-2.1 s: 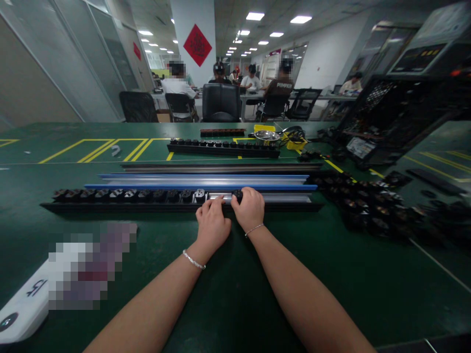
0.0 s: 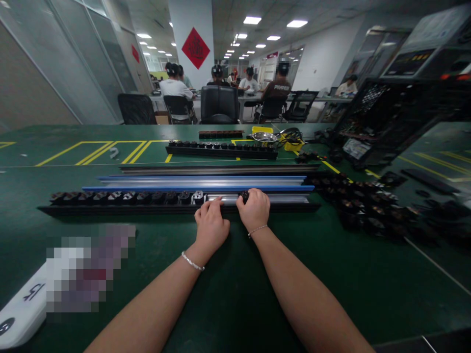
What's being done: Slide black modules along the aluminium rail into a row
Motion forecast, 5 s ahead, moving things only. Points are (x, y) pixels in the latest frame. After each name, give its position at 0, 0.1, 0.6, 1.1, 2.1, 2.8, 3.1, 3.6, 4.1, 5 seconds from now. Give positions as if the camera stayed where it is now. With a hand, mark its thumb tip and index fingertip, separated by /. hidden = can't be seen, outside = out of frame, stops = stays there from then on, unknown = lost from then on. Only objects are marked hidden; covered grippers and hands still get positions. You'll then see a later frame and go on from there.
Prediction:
black socket module: (245, 196) (245, 196) (246, 196) (248, 196) (253, 196) (256, 196) (258, 196) (258, 196) (260, 197) (264, 196)
right hand: (242, 197)/(245, 194) (243, 196)/(246, 194) (242, 197)/(247, 197) (245, 196)/(249, 195) (250, 196)/(253, 194) (253, 196)/(256, 194) (255, 196)/(258, 195) (255, 197)/(259, 196) (256, 197)/(260, 194) (262, 196)/(265, 192)

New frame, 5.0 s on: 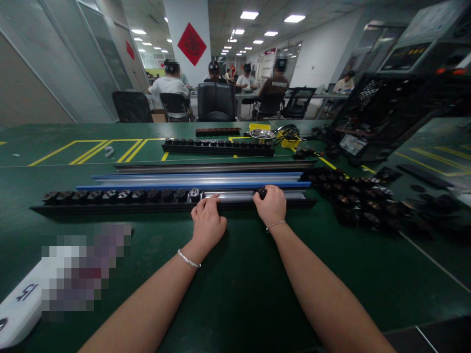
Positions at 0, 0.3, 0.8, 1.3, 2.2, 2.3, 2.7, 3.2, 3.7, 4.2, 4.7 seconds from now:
black socket module: (261, 193) (262, 193) (263, 193) (265, 193) (269, 193) (269, 193) (271, 193) (272, 193) (276, 193) (278, 192) (281, 192)
right hand: (259, 193)/(262, 189) (259, 193)/(263, 189) (261, 193)/(264, 189) (262, 193)/(266, 189) (266, 193)/(270, 189) (266, 192)/(270, 189) (267, 192)/(271, 190) (269, 192)/(273, 189) (272, 192)/(276, 189) (274, 192)/(278, 189) (276, 192)/(281, 190)

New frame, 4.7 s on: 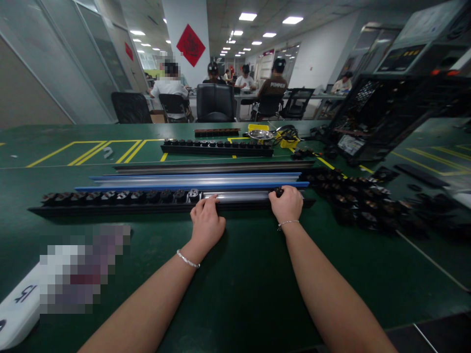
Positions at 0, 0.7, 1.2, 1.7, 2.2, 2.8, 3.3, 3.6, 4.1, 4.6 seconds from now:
black socket module: (279, 192) (282, 192) (284, 192) (284, 192) (285, 192) (288, 193) (289, 192) (290, 192) stops
right hand: (274, 192)/(279, 190) (278, 192)/(282, 190) (279, 192)/(284, 190) (280, 193)/(283, 190) (281, 193)/(284, 191) (283, 192)/(285, 190) (284, 192)/(287, 190) (285, 192)/(288, 190) stops

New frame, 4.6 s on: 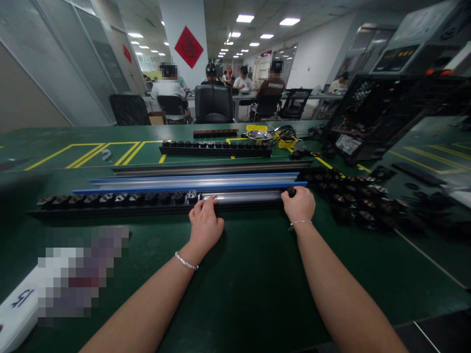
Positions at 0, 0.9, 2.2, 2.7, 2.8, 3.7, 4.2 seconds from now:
black socket module: (292, 192) (295, 192) (300, 192) (302, 192) (304, 192) (307, 191) (311, 191)
right hand: (286, 192)/(289, 192) (289, 192)/(293, 190) (295, 192)/(297, 191) (297, 192)/(299, 189) (298, 192)/(300, 189) (302, 192)/(303, 190) (305, 191)/(306, 189)

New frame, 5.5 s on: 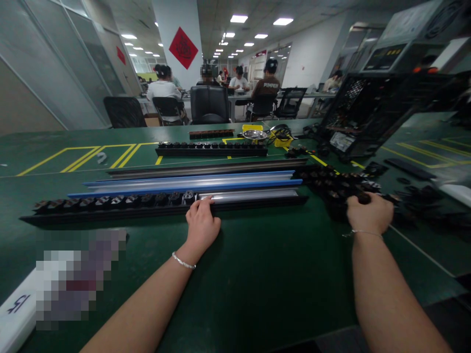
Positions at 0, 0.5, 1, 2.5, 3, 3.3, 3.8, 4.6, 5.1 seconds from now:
black socket module: (188, 197) (188, 197) (188, 197) (193, 197) (194, 198) (195, 197) (200, 198) (204, 197) (207, 197)
left hand: (212, 217)/(213, 200) (211, 218)/(214, 202) (206, 212)/(195, 196) (206, 213)/(199, 197) (206, 212)/(200, 197) (208, 213)/(202, 198) (210, 213)/(206, 198) (213, 214)/(210, 197) (214, 214)/(212, 197)
right hand: (353, 199)/(358, 196) (387, 221)/(410, 215) (271, 203)/(270, 195) (271, 201)/(269, 201) stops

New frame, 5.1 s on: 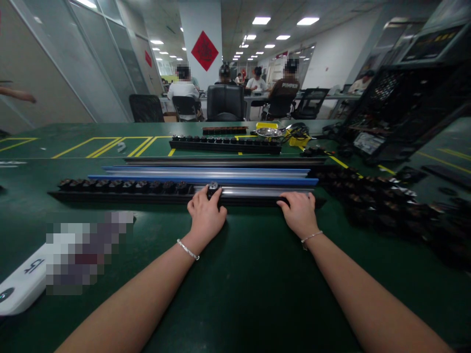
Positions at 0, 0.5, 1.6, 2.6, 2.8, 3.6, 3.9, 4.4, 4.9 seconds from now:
black socket module: (213, 188) (216, 188) (220, 189) (223, 189) (224, 189) (226, 188) (227, 188) (230, 189) (232, 188)
right hand: (281, 200)/(279, 199) (281, 200)/(279, 199) (249, 205)/(244, 195) (238, 203)/(228, 194) (239, 203)/(229, 195) (241, 203)/(231, 193) (242, 202)/(232, 193) (245, 203)/(235, 193) (248, 202)/(237, 193)

